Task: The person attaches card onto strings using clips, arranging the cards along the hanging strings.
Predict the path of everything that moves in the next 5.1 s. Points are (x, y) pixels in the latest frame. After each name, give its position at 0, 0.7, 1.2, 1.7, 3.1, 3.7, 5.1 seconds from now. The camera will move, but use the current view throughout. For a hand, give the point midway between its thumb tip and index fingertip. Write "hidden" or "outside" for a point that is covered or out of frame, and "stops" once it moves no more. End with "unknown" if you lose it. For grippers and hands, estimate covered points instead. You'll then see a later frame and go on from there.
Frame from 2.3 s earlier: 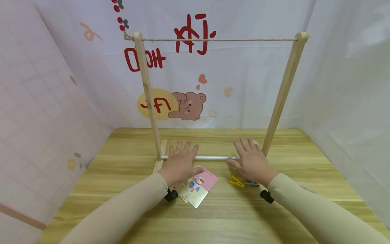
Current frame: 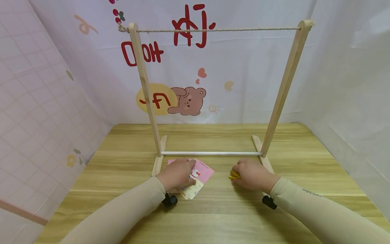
pink and yellow bunny card: (196, 176) (197, 176) (197, 176) (195, 170) (190, 143) (188, 125) (183, 106)
yellow clothespin: (234, 176) (234, 177) (234, 175) (233, 168) (230, 146) (221, 133) (203, 104)
left hand: (195, 176) (199, 176) (198, 169) (196, 157) (186, 137) (181, 122) (175, 101)
right hand: (235, 181) (237, 181) (236, 177) (233, 168) (232, 150) (224, 136) (207, 107)

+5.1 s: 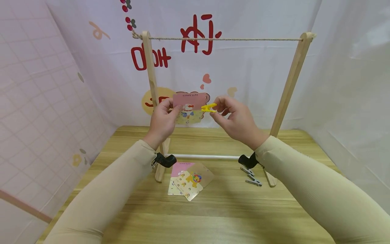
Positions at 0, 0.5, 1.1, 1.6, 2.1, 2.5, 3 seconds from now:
pink and yellow bunny card: (190, 109) (187, 97) (185, 80) (184, 70) (182, 64) (181, 63) (181, 61)
yellow clothespin: (209, 108) (204, 89) (199, 63) (195, 47) (190, 36) (187, 33) (186, 34)
left hand: (182, 104) (180, 91) (177, 73) (177, 62) (174, 55) (174, 53) (174, 52)
right hand: (213, 111) (210, 91) (204, 64) (199, 46) (192, 34) (188, 33) (187, 33)

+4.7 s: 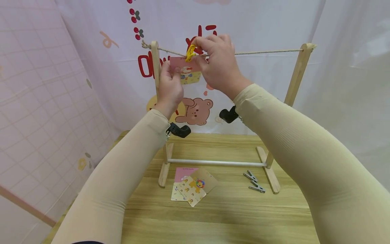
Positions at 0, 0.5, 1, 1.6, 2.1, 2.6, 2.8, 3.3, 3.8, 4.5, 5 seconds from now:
left hand: (181, 63) (181, 62) (181, 62) (179, 63) (178, 71) (178, 91) (179, 99) (192, 125) (200, 149) (200, 171) (199, 179)
right hand: (191, 52) (191, 51) (193, 46) (201, 51) (212, 68) (227, 93) (231, 103) (237, 130) (241, 151) (246, 172) (249, 181)

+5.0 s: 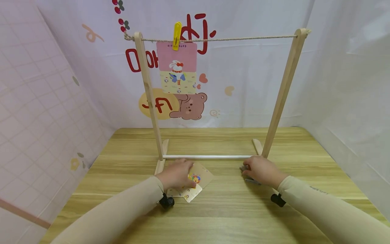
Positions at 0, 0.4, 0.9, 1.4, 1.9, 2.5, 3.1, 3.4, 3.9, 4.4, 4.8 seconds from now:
tan and yellow lion card: (194, 182) (192, 182) (191, 183) (191, 183) (192, 183) (191, 183) (190, 185) (191, 184) (192, 179) (194, 172) (198, 164)
gray clothespin: (244, 169) (245, 168) (244, 168) (242, 167) (242, 167) (241, 168) (241, 167) (240, 167) (239, 161) (239, 155) (237, 150)
left hand: (195, 174) (194, 179) (194, 177) (195, 176) (197, 176) (197, 177) (196, 174) (195, 167) (196, 161) (197, 156) (199, 151)
right hand: (245, 174) (247, 174) (244, 171) (242, 172) (242, 172) (241, 172) (240, 171) (240, 170) (238, 163) (239, 157) (237, 153)

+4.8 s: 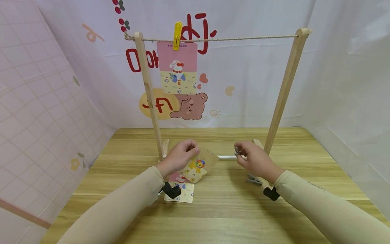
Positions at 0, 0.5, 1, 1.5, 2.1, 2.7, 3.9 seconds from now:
tan and yellow lion card: (198, 165) (200, 154) (203, 143) (205, 132) (208, 123) (210, 114) (217, 91)
gray clothespin: (238, 150) (236, 142) (234, 135) (231, 128) (231, 119) (232, 107) (236, 78)
left hand: (199, 151) (200, 143) (201, 136) (202, 129) (204, 119) (206, 107) (210, 77)
right hand: (237, 153) (237, 144) (237, 136) (234, 130) (236, 122) (237, 110) (243, 79)

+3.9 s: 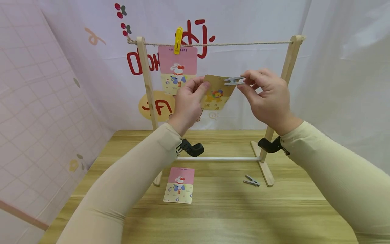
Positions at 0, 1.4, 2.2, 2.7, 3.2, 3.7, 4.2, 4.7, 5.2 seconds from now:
tan and yellow lion card: (216, 94) (216, 70) stops
gray clothespin: (235, 81) (232, 45) (227, 39) (226, 43) (225, 46) (224, 48) stops
left hand: (209, 80) (206, 56) (206, 54) (206, 54) (206, 56) (208, 57) stops
right hand: (241, 82) (236, 45) (231, 37) (228, 39) (227, 42) (226, 46) stops

